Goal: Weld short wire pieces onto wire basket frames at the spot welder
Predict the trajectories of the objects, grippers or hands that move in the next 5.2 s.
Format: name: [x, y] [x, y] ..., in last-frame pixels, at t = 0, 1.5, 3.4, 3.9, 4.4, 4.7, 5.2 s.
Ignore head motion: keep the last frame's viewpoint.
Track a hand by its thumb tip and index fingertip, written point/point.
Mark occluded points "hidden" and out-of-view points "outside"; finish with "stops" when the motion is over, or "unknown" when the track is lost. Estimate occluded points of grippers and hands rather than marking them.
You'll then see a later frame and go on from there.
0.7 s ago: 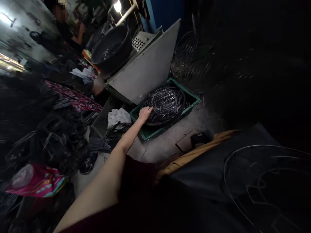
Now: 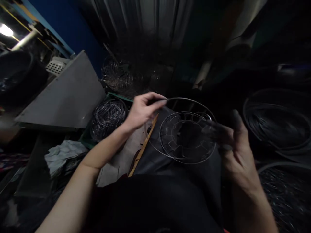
round wire basket frame: [187, 137] [183, 136] [191, 127] [191, 127] [191, 130] [189, 129] [196, 109]
large wire ring: [181, 128] [190, 133] hidden hidden hidden hidden hidden
short wire piece: hidden hidden hidden hidden [217, 143] [205, 125] [198, 102]
left hand: [163, 102]/[163, 100] [172, 117]/[173, 112] [188, 129]/[199, 110] [184, 124]/[199, 111] [181, 129]/[197, 116] [179, 124]/[196, 115] [177, 105]/[195, 95]
right hand: [215, 137]/[230, 113] [220, 138]/[219, 131] unknown

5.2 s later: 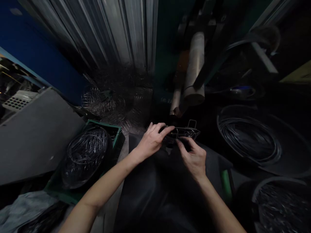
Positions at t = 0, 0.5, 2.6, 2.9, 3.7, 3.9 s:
round wire basket frame: [179, 135] [180, 128] [175, 150] [176, 159] [176, 159] [180, 159]
short wire piece: [177, 135] [177, 128] hidden hidden hidden hidden
short wire piece: hidden hidden hidden [215, 197] [220, 192] [222, 188]
left hand: [158, 138]/[173, 127] [158, 133]/[172, 122] [159, 156]/[161, 144] [169, 169]/[179, 168] [175, 183]/[186, 190] [174, 170]/[183, 164]
right hand: [178, 141]/[177, 140] [179, 135]/[178, 133] [288, 225]/[285, 226] [223, 204]/[220, 200] [224, 201]/[226, 201] [220, 196]/[222, 197]

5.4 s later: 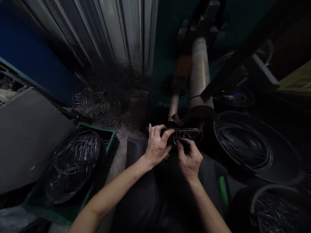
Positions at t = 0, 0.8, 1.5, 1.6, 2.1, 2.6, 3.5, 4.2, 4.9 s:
round wire basket frame: [177, 135] [178, 130] [179, 131] [180, 131] [171, 129] [180, 148] [178, 138] [178, 133] [177, 130]
short wire piece: hidden hidden hidden hidden hidden hidden [177, 139] [177, 134] [177, 132]
left hand: [168, 143]/[173, 130] [168, 136]/[171, 124] [169, 139]/[172, 122] [168, 138]/[172, 120] [157, 136]/[150, 121] [161, 152]/[166, 137] [167, 144]/[171, 131] [168, 138]/[172, 127] [168, 135]/[172, 124]
right hand: [178, 142]/[178, 141] [179, 138]/[178, 136] [279, 223]/[280, 218] unknown

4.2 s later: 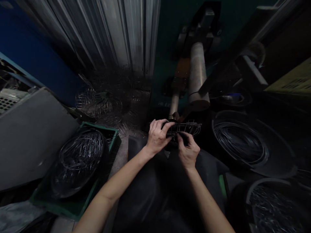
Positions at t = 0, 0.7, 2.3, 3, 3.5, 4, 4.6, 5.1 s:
round wire basket frame: [179, 129] [177, 126] [177, 137] [174, 135] [178, 137] [176, 136] [177, 129] [178, 128]
short wire piece: hidden hidden hidden [215, 185] [218, 176] [182, 136] [178, 130] [177, 130]
left hand: [169, 134]/[173, 123] [169, 131]/[173, 121] [162, 141]/[161, 126] [165, 141]/[168, 128] [170, 143]/[173, 130] [169, 143]/[173, 130] [169, 137]/[173, 124] [170, 134]/[173, 123]

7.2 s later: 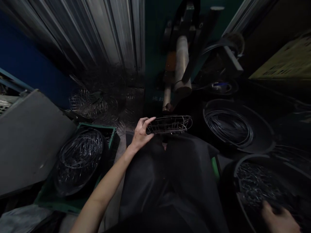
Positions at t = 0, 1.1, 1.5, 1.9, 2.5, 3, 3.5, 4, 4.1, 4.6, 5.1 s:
round wire basket frame: [168, 125] [169, 124] [169, 120] [169, 118] [169, 115] [171, 115] [166, 118] [167, 127] [169, 127] [169, 139] [169, 140]
short wire piece: hidden [173, 124] [172, 120] [170, 118] [170, 116] hidden hidden hidden hidden hidden hidden
short wire piece: hidden hidden hidden hidden hidden hidden hidden hidden hidden [200, 150] [177, 137]
left hand: [152, 132]/[154, 118] [157, 130]/[166, 119] [157, 126]/[165, 116] [158, 124]/[165, 114] [159, 121]/[165, 112] [159, 122]/[164, 111] [154, 124]/[149, 114] [158, 133]/[154, 119] [159, 134]/[156, 120] [168, 145]/[174, 131] [164, 141]/[174, 131]
right hand: [262, 192]/[259, 195] [174, 127]/[174, 128] [172, 123]/[173, 123] [172, 122]/[172, 122] [171, 120]/[171, 120] [178, 123]/[177, 119] unknown

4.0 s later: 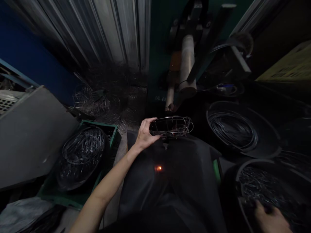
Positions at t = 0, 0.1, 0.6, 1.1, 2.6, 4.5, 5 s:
round wire basket frame: [170, 127] [171, 127] [171, 139] [171, 140] [173, 117] [172, 144] [170, 146]
short wire piece: hidden hidden [201, 152] [179, 138] [173, 118] hidden hidden
left hand: [160, 133]/[156, 119] [161, 133]/[159, 119] [169, 145]/[176, 131] [166, 141]/[176, 132] [161, 123]/[169, 112] [159, 150]/[159, 131] [167, 144]/[177, 137]
right hand: [255, 195]/[259, 202] [263, 190]/[261, 193] [202, 155]/[202, 155] [179, 138]/[180, 140] [174, 122]/[174, 121] unknown

